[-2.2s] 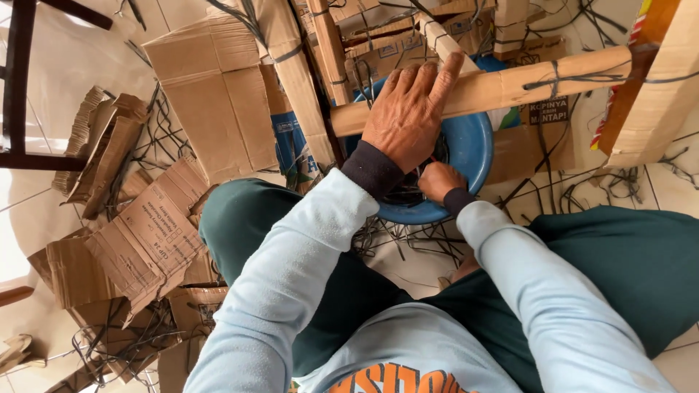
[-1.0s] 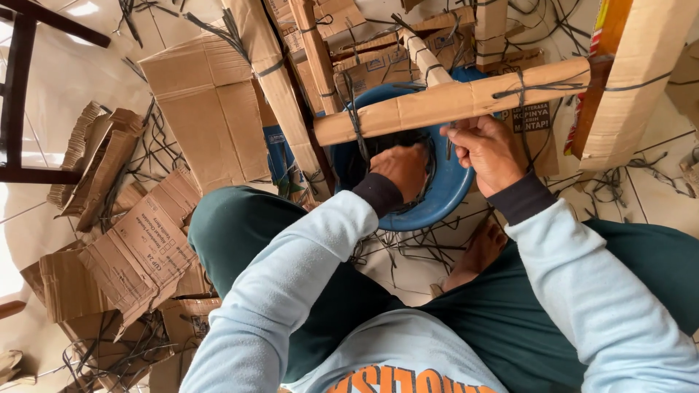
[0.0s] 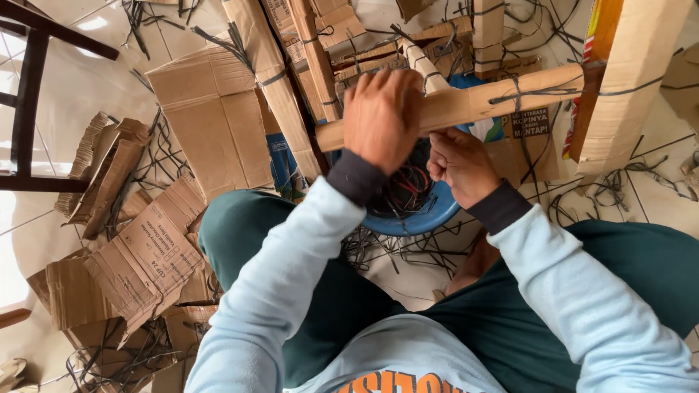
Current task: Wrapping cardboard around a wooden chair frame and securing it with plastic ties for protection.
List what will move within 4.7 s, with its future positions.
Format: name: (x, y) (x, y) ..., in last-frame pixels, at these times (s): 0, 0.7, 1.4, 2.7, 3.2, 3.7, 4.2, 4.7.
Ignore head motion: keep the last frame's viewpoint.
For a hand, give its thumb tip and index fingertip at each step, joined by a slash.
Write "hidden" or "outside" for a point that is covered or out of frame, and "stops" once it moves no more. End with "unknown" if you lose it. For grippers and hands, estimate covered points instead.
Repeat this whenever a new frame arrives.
black plastic tie: hidden hidden (418, 99) (440, 109) (433, 108) (431, 105) (436, 106) (435, 109)
left hand: (414, 88)/(416, 80) (431, 79)/(418, 101) (423, 79)/(425, 91) (442, 100)/(441, 113) (434, 99)/(438, 115) (415, 108)/(417, 96) (419, 130)/(433, 103) (435, 117)/(420, 117)
right hand: (432, 134)/(425, 141) (416, 132)/(440, 148) (421, 132)/(412, 145) (475, 74)/(504, 38) (433, 113)/(428, 85) (445, 104)/(440, 101) (449, 104)/(444, 109) (447, 105)/(446, 109)

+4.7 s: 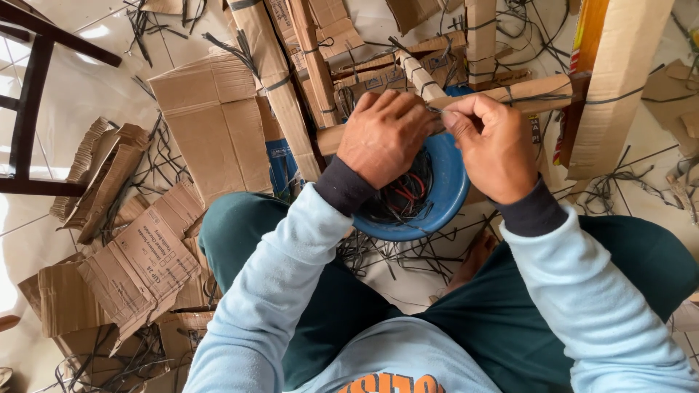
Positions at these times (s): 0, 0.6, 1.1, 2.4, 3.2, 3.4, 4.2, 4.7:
black plastic tie: (436, 115) (441, 110) (423, 123) (424, 123) (419, 118) (423, 124) (431, 114) (444, 105)
left hand: (436, 121)/(422, 121) (413, 111)/(407, 117) (408, 114)/(402, 118) (426, 95)/(428, 98) (430, 89)/(417, 112) (431, 97)/(428, 111) (427, 117)/(440, 92) (431, 120)/(431, 123)
right hand: (447, 111)/(446, 114) (485, 110)/(482, 131) (452, 148)/(452, 176) (432, 147)/(423, 154) (424, 146)/(428, 178) (430, 151)/(430, 182) (446, 142)/(446, 147) (451, 101)/(464, 83)

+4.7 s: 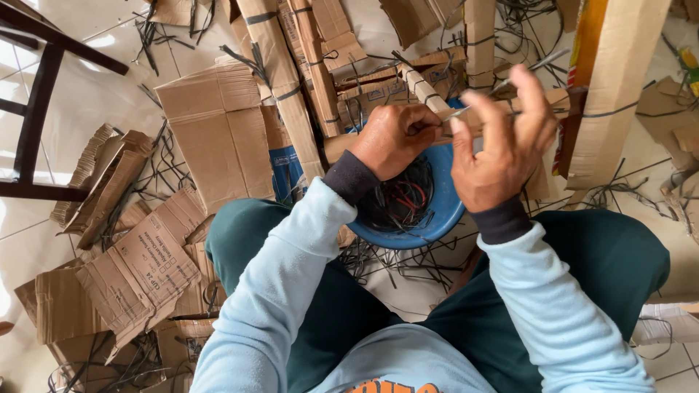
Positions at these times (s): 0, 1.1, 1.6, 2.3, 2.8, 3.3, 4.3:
black plastic tie: (450, 117) (427, 118) (424, 112) (426, 118) (429, 116) (429, 120) (426, 127)
left hand: (437, 131)/(437, 134) (428, 129)/(422, 108) (422, 121)/(423, 107) (421, 136)/(435, 98) (425, 135)/(429, 132) (428, 143)/(428, 136) (424, 137)/(414, 141)
right hand: (458, 113)/(470, 97) (439, 127)/(434, 117) (440, 131)/(440, 119) (446, 132)/(438, 130) (450, 138)/(439, 137) (446, 137)/(438, 136) (452, 141)/(449, 148)

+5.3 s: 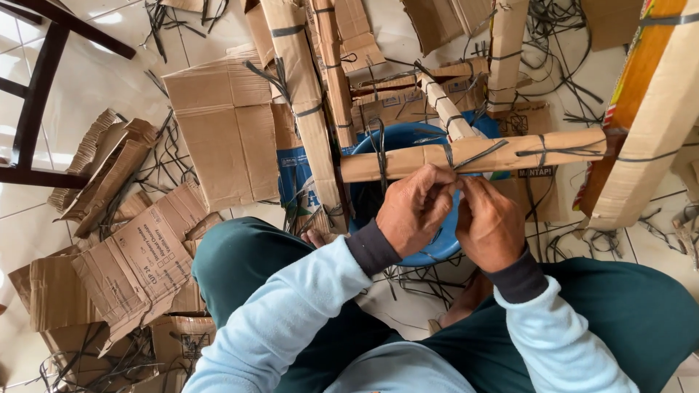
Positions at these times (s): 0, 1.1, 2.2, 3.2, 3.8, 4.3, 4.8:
blue plastic basin: (411, 192) (411, 192) (411, 192) (411, 192) (411, 192) (424, 194) (586, 176)
left hand: (447, 185)/(454, 184) (439, 134)/(440, 160) (452, 140)/(453, 154) (442, 136)/(447, 150) (422, 105)/(424, 110) (326, 55)/(254, 19) (317, 61)/(287, 37)
right hand: (467, 196)/(456, 184) (469, 187)/(452, 189) (486, 185)/(467, 190) (470, 179)/(456, 186) (472, 200)/(490, 178) (490, 212)/(500, 220) (593, 250)/(606, 246)

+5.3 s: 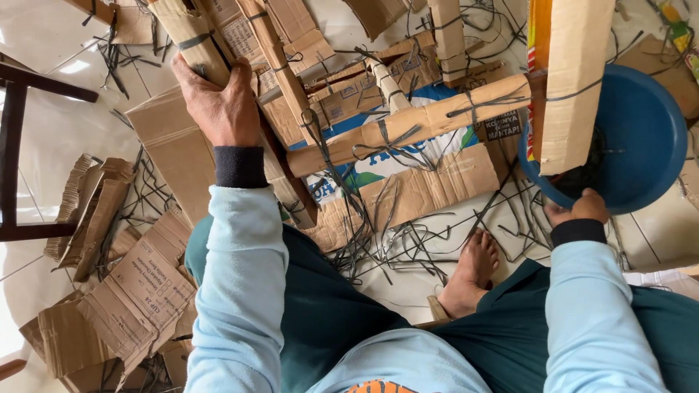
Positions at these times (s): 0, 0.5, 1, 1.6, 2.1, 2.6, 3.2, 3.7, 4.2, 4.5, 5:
cardboard-wrapped wooden chair frame: (413, 124) (413, 124) (413, 120) (414, 120) (414, 121) (419, 122) (417, 122) (415, 122) (440, 109) (455, 98) (467, 82)
flattened AQUA cardboard box: (398, 166) (398, 166) (398, 166) (398, 166) (398, 166) (398, 166) (398, 166) (387, 166) (394, 166) (404, 170) (418, 191)
bunch of black plastic ties: (356, 231) (356, 231) (356, 231) (333, 190) (338, 233) (322, 216) (344, 279) (382, 270) stops
left hand: (236, 61)/(200, 46) (239, 61)/(209, 46) (234, 57)/(198, 40) (242, 47)/(225, 47) (248, 58)/(240, 83) (245, 64)/(238, 83) unknown
right hand: (588, 192)/(578, 195) (552, 198)/(556, 195) (358, 211)/(372, 193) (366, 215)/(369, 209) (375, 249)/(371, 248) (348, 191)/(358, 187) (365, 287)/(370, 285) (407, 212)/(416, 219) (408, 205)/(408, 211) (412, 211)/(409, 219) (421, 228)/(417, 238)

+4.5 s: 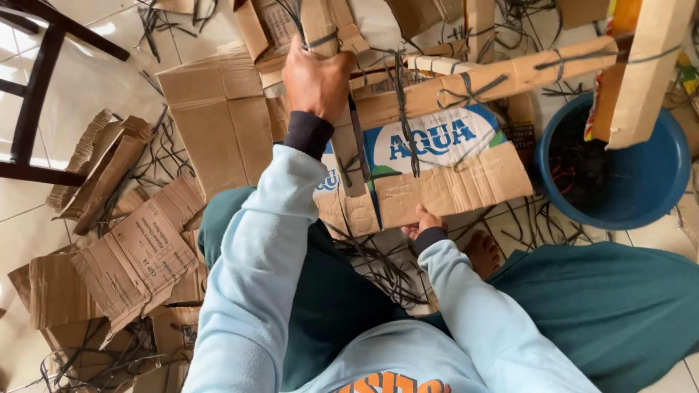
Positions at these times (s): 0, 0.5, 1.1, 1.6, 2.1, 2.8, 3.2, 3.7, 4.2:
cardboard-wrapped wooden chair frame: (486, 83) (503, 69) (461, 96) (455, 100) (448, 104) (452, 96) (458, 93) (463, 89) (472, 81)
flattened AQUA cardboard box: (417, 162) (433, 176) (552, 212) (624, 165) (683, 126) stops
flattened Kopikap cardboard box: (520, 138) (520, 138) (520, 138) (520, 138) (520, 138) (520, 138) (438, 146) stops
left hand: (346, 57)/(328, 50) (355, 45)/(336, 41) (323, 74)/(308, 74) (318, 79)/(304, 82) (318, 85)/(306, 83) (315, 72)/(304, 71) (318, 72)/(316, 67) (325, 72)/(321, 67) (327, 62)/(321, 53)
right hand: (418, 203)/(414, 212) (428, 217)/(422, 227) (529, 261)/(515, 261) unknown

